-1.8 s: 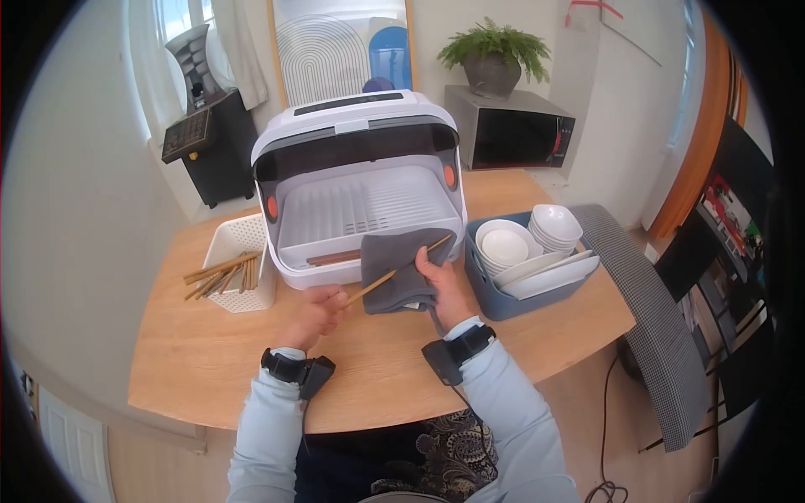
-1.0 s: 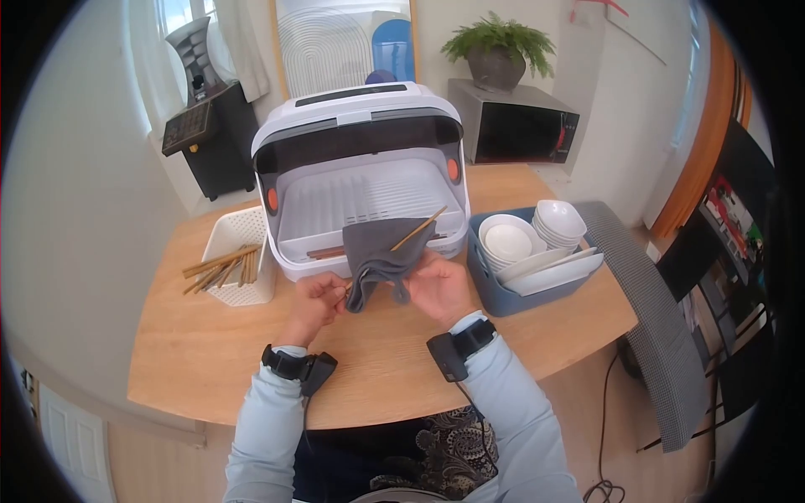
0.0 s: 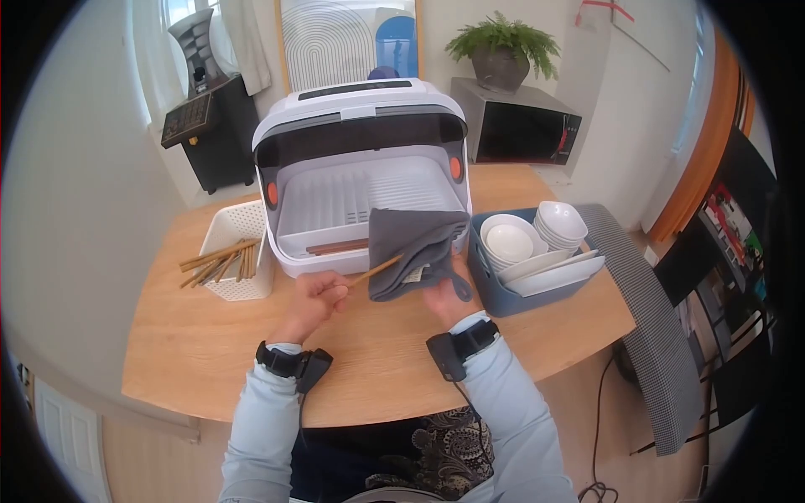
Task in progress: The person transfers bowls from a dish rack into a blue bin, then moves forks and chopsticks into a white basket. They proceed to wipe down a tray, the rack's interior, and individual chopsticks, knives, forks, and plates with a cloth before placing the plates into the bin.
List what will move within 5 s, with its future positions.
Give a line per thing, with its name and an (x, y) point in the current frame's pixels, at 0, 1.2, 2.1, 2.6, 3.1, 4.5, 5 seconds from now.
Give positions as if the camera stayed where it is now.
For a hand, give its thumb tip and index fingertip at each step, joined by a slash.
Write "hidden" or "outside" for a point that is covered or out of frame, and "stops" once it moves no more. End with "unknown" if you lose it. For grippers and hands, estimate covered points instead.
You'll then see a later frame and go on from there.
gray cloth: (413, 246) (378, 277) (380, 330) (396, 324) (391, 277) (372, 303) (373, 294)
wooden chopstick: (387, 264) (409, 236) (246, 229) (381, 239) hidden hidden hidden
wooden chopstick: hidden hidden hidden hidden hidden (198, 248) (238, 214)
left hand: (343, 285)/(351, 292) (360, 293)/(352, 298) (266, 230)/(279, 230) (372, 237)/(369, 237) (367, 275)/(368, 266) (203, 248)/(204, 257) (237, 251)/(244, 243)
right hand: (446, 238)/(434, 228) (396, 260)/(376, 260) (372, 298)/(361, 306) (386, 289)/(375, 295) (415, 259)/(397, 252) (385, 283)/(387, 276) (392, 263)/(387, 266)

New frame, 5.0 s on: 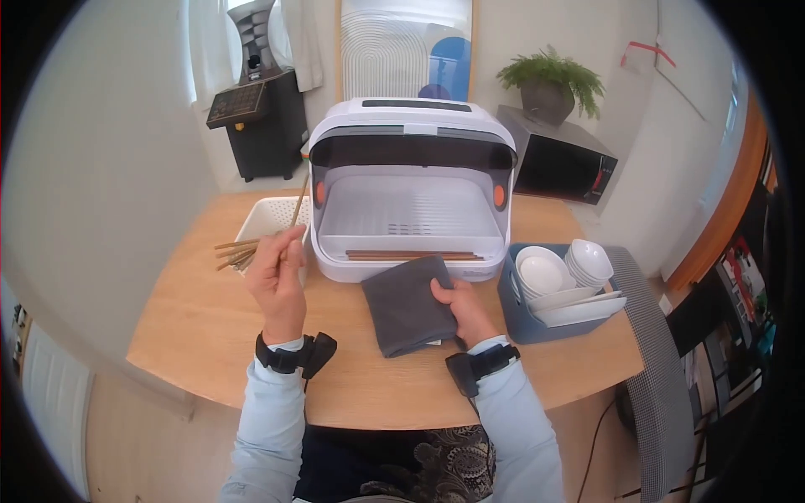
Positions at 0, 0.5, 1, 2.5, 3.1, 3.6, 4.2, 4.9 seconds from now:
gray cloth: (407, 306) (427, 278) (425, 283) (429, 281) (439, 273) (453, 260) (427, 278) (440, 270)
wooden chopstick: (298, 207) (447, 260) (446, 257) (455, 266) (453, 271) (416, 267) (451, 269) (455, 269)
left hand: (291, 243)/(299, 237) (402, 293)/(411, 292) (403, 298)/(407, 305) (408, 304)/(407, 305) (390, 285)/(387, 300) (358, 259)/(352, 289) (398, 294)/(400, 298) (387, 278)/(384, 306)
right hand: (431, 278)/(424, 281) (460, 263)/(446, 260) (459, 267)/(441, 263) (448, 270)/(434, 267) (467, 264)/(457, 253) (481, 257)/(468, 247) (452, 266)/(441, 260) (466, 262)/(454, 252)

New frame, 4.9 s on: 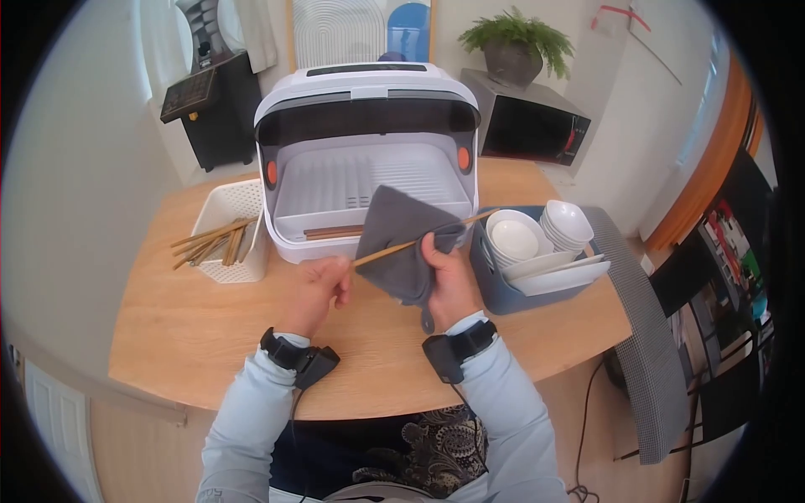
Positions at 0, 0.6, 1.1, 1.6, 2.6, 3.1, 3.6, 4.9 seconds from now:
gray cloth: (401, 243) (370, 284) (371, 281) (373, 283) (377, 261) (395, 259) (421, 237) (375, 271)
wooden chopstick: (418, 240) (374, 217) (365, 229) hidden hidden hidden hidden hidden
wooden chopstick: hidden hidden hidden hidden (366, 235) (418, 243) (397, 250) (418, 229)
left hand: (343, 257)/(343, 288) (311, 241)/(309, 242) (297, 236)/(309, 227) (281, 236)/(278, 223) (297, 249)/(303, 245) (359, 279)/(362, 286) (337, 283)/(324, 282) (364, 285)/(361, 286)
right hand: (429, 232)/(416, 222) (376, 267)/(382, 263) (379, 266)/(387, 260) (382, 267)/(380, 258) (408, 240)/(392, 238) (419, 238)/(408, 229) (450, 223)/(437, 214) (388, 254)/(378, 252)

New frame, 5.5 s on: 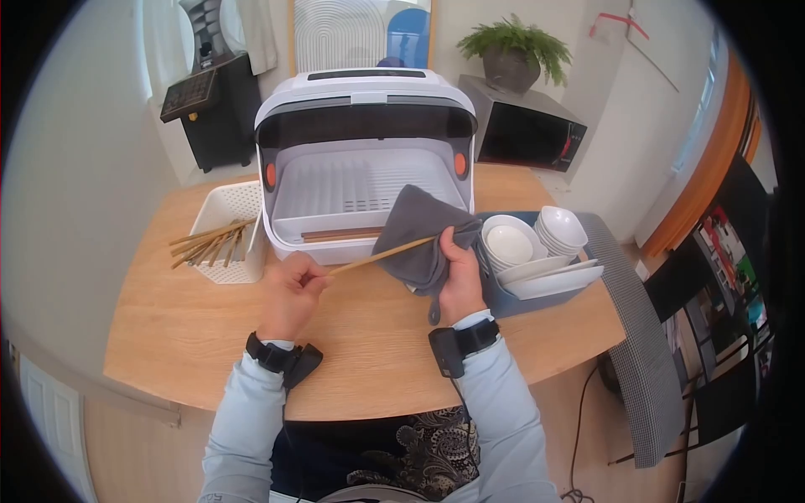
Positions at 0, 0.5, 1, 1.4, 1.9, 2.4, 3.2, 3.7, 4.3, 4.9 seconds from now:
gray cloth: (419, 236) (379, 264) (397, 248) (375, 266) (465, 220) (464, 223) (399, 252) (396, 250) (390, 260) (381, 263)
wooden chopstick: (384, 254) (411, 244) (400, 249) (413, 243) (364, 230) (352, 231) hidden hidden hidden hidden
wooden chopstick: hidden hidden hidden hidden hidden hidden hidden (236, 178) (413, 250) (408, 250)
left hand: (328, 279)/(319, 280) (352, 278)/(350, 288) (323, 258)/(323, 283) (350, 270)/(351, 294) (282, 238)/(285, 255) (297, 228)/(294, 232) (236, 253)/(236, 249) (194, 243)/(199, 225) (352, 278)/(356, 285) (346, 272)/(352, 284)
right hand: (448, 225)/(439, 217) (399, 247)/(389, 240) (423, 236)/(413, 227) (391, 252)/(383, 247) (497, 217)/(487, 204) (485, 219)/(483, 210) (424, 234)/(418, 222) (426, 233)/(413, 224) (414, 240)/(405, 231) (404, 245)/(396, 236)

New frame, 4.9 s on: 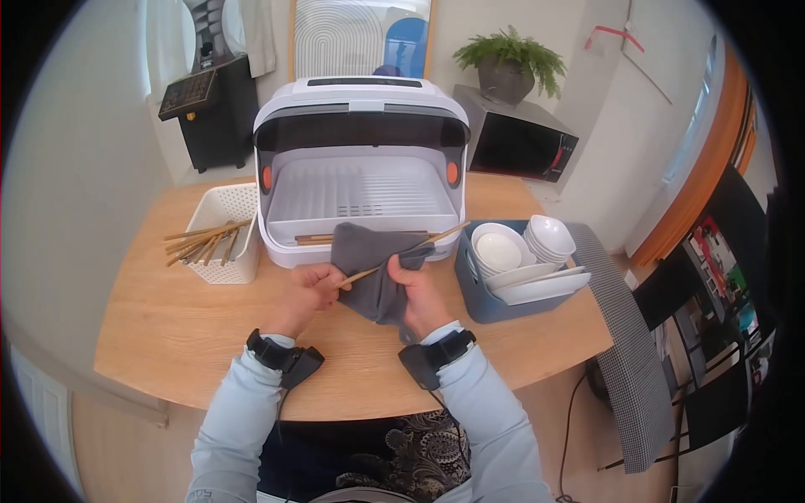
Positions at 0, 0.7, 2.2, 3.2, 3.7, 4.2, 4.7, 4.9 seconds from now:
gray cloth: (374, 267) (374, 267) (387, 252) (420, 238) (407, 242) (405, 243) (383, 252) (363, 265)
wooden chopstick: (400, 255) (407, 251) (406, 253) (334, 237) hidden hidden hidden hidden
wooden chopstick: hidden hidden hidden hidden hidden (205, 235) (295, 178) (398, 248)
left hand: (339, 275)/(345, 287) (351, 279)/(354, 295) (328, 269)/(332, 278) (286, 237)/(285, 223) (234, 257)/(227, 254) (212, 254)/(215, 252) (257, 252)/(264, 240) (343, 276)/(349, 278)
right hand: (396, 250)/(388, 241) (392, 254)/(384, 247) (412, 243)/(404, 233) (441, 231)/(443, 220) (430, 234)/(430, 222) (427, 234)/(426, 222) (418, 235)/(399, 230) (392, 252)/(377, 247)

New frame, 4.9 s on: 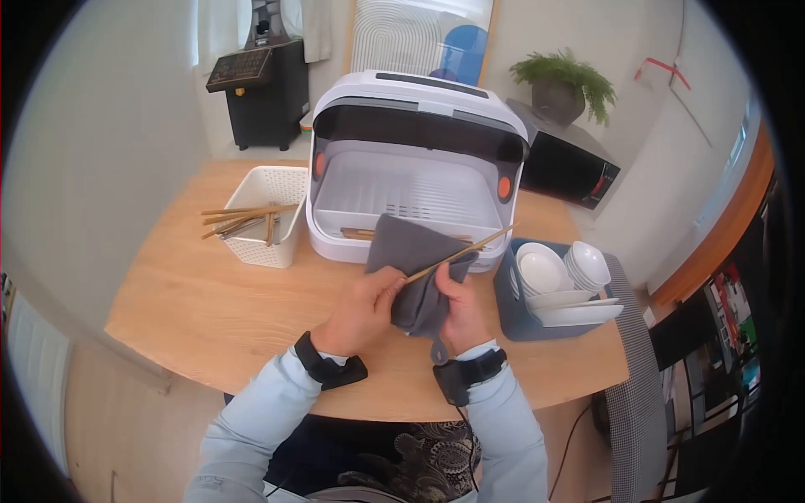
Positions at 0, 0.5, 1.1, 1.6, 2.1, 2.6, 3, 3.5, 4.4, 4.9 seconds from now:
gray cloth: (415, 268) (464, 253) (415, 273) (434, 262) (400, 274) (389, 326) (404, 314) (410, 276) (426, 265) (411, 274)
wooden chopstick: (454, 257) (429, 266) (455, 259) (452, 261) (463, 232) (345, 230) (293, 214) (430, 265) (457, 259) (454, 253)
left hand: (395, 276)/(399, 279) (369, 268)/(374, 280) (389, 277)/(393, 284) (394, 280)/(398, 290) (382, 271)/(385, 282) (364, 254)/(377, 271) (309, 222)/(327, 234) (400, 299)/(401, 309) (388, 293)/(389, 294) (392, 290)/(394, 292)
right hand: (447, 260)/(430, 252) (497, 248)/(482, 237) (435, 261)/(424, 256) (463, 249)/(447, 245) (412, 261)/(405, 258) (379, 307)/(374, 308) (406, 281)/(405, 283) (422, 265)/(418, 257) (444, 256)/(435, 247) (420, 268)/(412, 263)

